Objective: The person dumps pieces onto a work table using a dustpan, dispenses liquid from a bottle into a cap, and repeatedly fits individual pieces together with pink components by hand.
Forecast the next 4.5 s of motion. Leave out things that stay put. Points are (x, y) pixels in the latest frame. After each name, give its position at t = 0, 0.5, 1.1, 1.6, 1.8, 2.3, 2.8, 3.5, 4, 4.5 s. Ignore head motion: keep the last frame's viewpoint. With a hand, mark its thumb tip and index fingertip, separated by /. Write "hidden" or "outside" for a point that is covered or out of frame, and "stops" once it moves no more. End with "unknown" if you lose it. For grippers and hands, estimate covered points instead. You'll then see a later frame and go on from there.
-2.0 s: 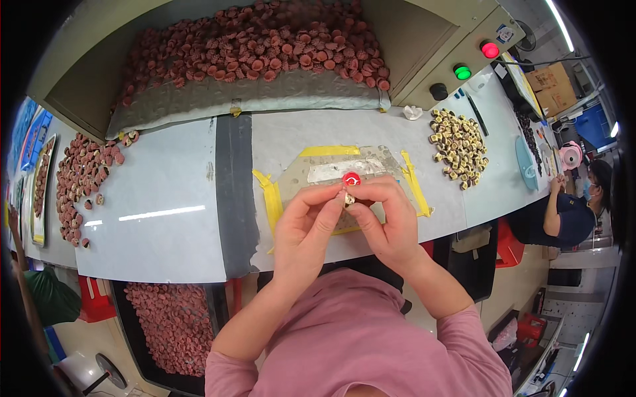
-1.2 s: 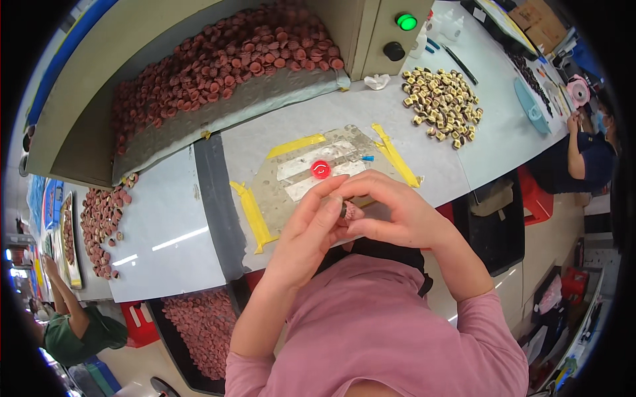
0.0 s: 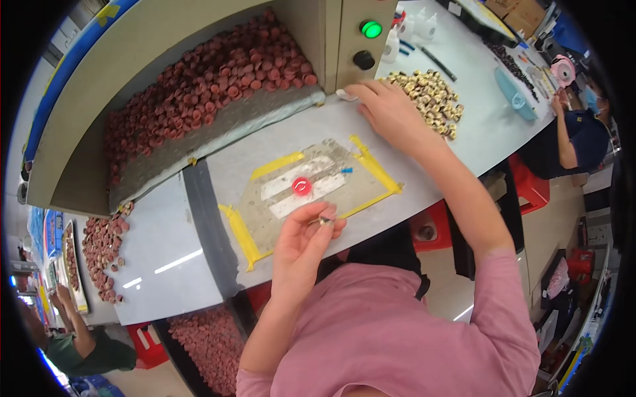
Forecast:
crumpled white tissue: (346, 94) (332, 235) (356, 191) (337, 170) (335, 120) (322, 145) (330, 134) (353, 103) stops
cream and brown toy piece: (324, 220) (334, 223) (345, 227) (348, 229) (350, 230) (341, 230) hidden hidden hidden hidden
small pink ribbed cap: (327, 214) (337, 218) (349, 222) (352, 224) (351, 224) (338, 225) hidden hidden hidden hidden
left hand: (329, 227)/(325, 203) (340, 233)/(321, 195) (349, 234)/(326, 196) (353, 235)/(327, 195) (354, 237)/(339, 202) (350, 239)/(339, 216) (144, 238)/(136, 234) (254, 110)/(247, 99) (258, 100)/(249, 91) (223, 124)/(227, 115)
right hand: (366, 106)/(357, 93) (352, 229)/(349, 222) (365, 192)/(364, 187) (346, 165)/(350, 158) (360, 132)/(359, 124) (334, 146)/(342, 143) (335, 141)/(337, 130) (401, 97)/(402, 87) (393, 96)/(389, 90) (391, 107)/(392, 104)

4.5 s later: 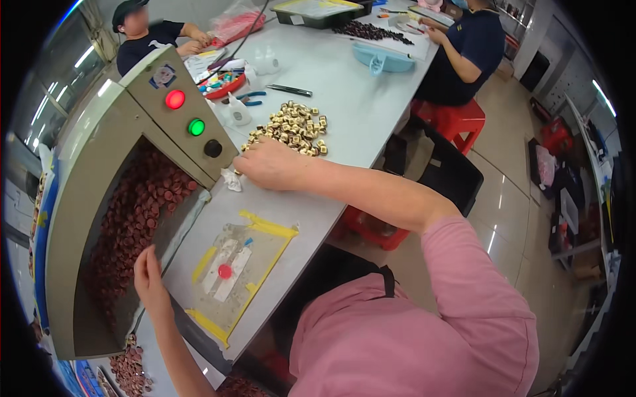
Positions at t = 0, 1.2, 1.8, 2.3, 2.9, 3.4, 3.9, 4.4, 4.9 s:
cream and brown toy piece: hidden (246, 240) (216, 285) (212, 293) (223, 305) (241, 297) (254, 287) hidden hidden
small pink ribbed cap: hidden (208, 302) (204, 304) (207, 304) (219, 305) (238, 295) (257, 285) hidden hidden
cream and brown toy piece: hidden hidden hidden hidden hidden hidden hidden (260, 187) (261, 200)
left hand: (152, 258)/(152, 248) (203, 310)/(201, 292) (201, 313)/(198, 295) (204, 312)/(205, 296) (217, 310)/(209, 292) (239, 292)/(229, 270) (244, 285)/(243, 265) (141, 348)/(134, 343) (158, 181)/(144, 173)
right hand: (254, 174)/(253, 171) (252, 237)/(247, 233) (226, 280)/(215, 278) (216, 289)/(208, 287) (226, 309)/(213, 299) (250, 301)/(236, 294) (262, 285)/(250, 283) (270, 187)/(263, 182) (263, 198)/(257, 195)

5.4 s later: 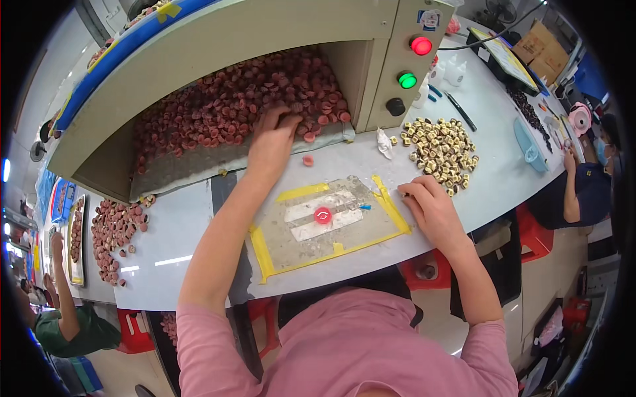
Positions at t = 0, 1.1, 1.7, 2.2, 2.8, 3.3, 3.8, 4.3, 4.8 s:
cream and brown toy piece: (405, 194) (375, 204) (313, 219) (314, 228) (310, 249) (326, 257) (361, 251) (362, 247) hidden
small pink ribbed cap: hidden (295, 236) (287, 234) (295, 238) (306, 246) (321, 255) (344, 251) (366, 247) hidden
left hand: (298, 131)/(301, 121) (281, 239)/(292, 220) (279, 240)/(286, 220) (283, 242)/(297, 228) (304, 253)/(306, 237) (309, 252)/(304, 221) (358, 247)/(355, 219) (357, 241)/(359, 222) (172, 206)/(164, 198)
right hand: (410, 202)/(408, 190) (388, 208)/(385, 199) (326, 222)/(319, 214) (321, 232)/(314, 223) (319, 252)/(313, 241) (321, 267)/(318, 249) (362, 263)/(358, 246) (373, 251)/(367, 240) (421, 154)/(420, 143)

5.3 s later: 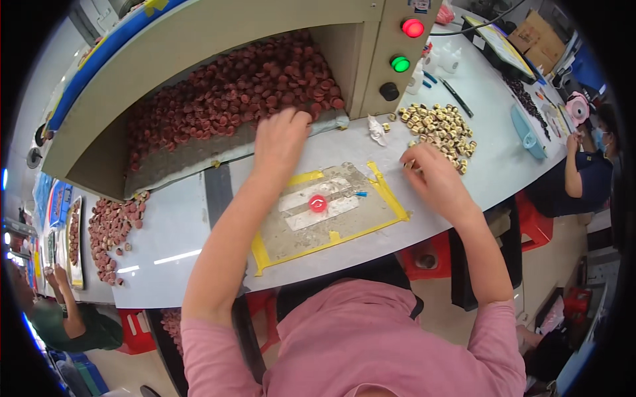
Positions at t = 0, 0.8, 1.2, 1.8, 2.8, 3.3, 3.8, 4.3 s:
cream and brown toy piece: (410, 164) (397, 181) (311, 206) (312, 205) (322, 229) (336, 231) (345, 231) hidden
small pink ribbed cap: hidden (297, 219) (291, 219) (292, 220) (318, 230) (344, 231) (351, 231) hidden
left hand: (309, 130)/(307, 122) (290, 224)/(296, 203) (283, 225)/(288, 205) (283, 226)/(290, 209) (301, 230)/(298, 202) (329, 224)/(336, 201) (338, 226)/(340, 202) (169, 207)/(162, 197)
right hand: (413, 171)/(414, 162) (405, 184)/(401, 176) (327, 210)/(317, 200) (325, 206)/(315, 197) (317, 244)/(314, 225) (350, 241)/(343, 223) (354, 237)/(344, 224) (408, 139)/(403, 125)

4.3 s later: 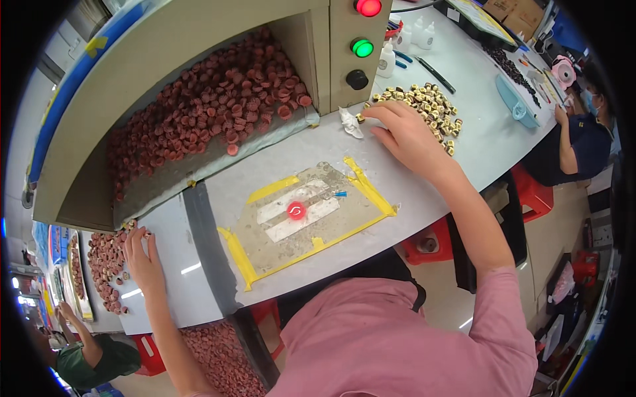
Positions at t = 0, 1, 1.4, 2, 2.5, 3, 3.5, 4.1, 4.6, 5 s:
cream and brown toy piece: (362, 116) (359, 170) (291, 212) (286, 219) (272, 227) (276, 245) (291, 246) (309, 247) hidden hidden
small pink ribbed cap: hidden (264, 236) (265, 237) (260, 236) (263, 237) (271, 243) (291, 245) (314, 247) (276, 243) hidden
left hand: (155, 237)/(147, 228) (266, 244)/(262, 224) (269, 246)/(264, 220) (250, 244)/(256, 220) (252, 243)/(262, 226) (266, 246)/(267, 225) (287, 244)/(285, 211) (297, 240)/(303, 216) (268, 246)/(268, 228) (147, 230)/(143, 223)
right hand: (379, 131)/(372, 117) (370, 169)/(364, 161) (303, 214)/(297, 204) (300, 220)/(288, 211) (283, 229)/(272, 219) (281, 254)/(271, 235) (299, 268)/(292, 247) (320, 251)/(303, 240) (343, 241)/(327, 222) (410, 161)/(404, 152)

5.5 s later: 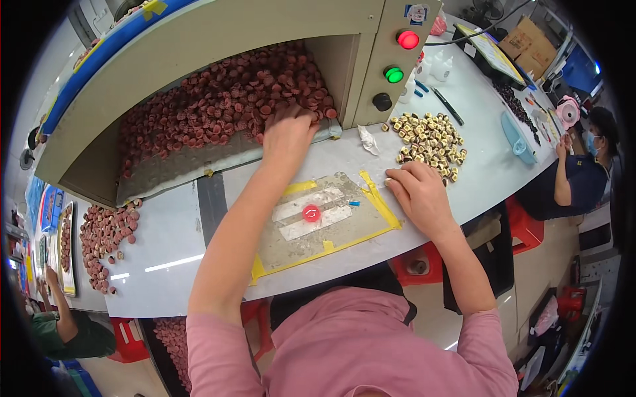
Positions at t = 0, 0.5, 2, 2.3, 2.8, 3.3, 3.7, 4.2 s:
cream and brown toy piece: (388, 181) (385, 194) (386, 197) (310, 213) (305, 216) (306, 215) (293, 234) (309, 245)
small pink ribbed cap: hidden (271, 215) (273, 233) (271, 229) (273, 233) (283, 234) (287, 232) (304, 245)
left hand: (317, 127)/(313, 118) (276, 220)/(274, 203) (261, 238)/(273, 219) (262, 236)/(269, 215) (267, 240)/(271, 219) (276, 240)/(279, 222) (284, 244)/(283, 228) (288, 243)/(283, 213)
right hand: (396, 185)/(397, 175) (399, 191)/(394, 180) (394, 200)/(390, 190) (322, 215)/(319, 205) (316, 219)/(309, 210) (313, 221)/(310, 212) (301, 242)/(297, 227) (302, 261)/(300, 241)

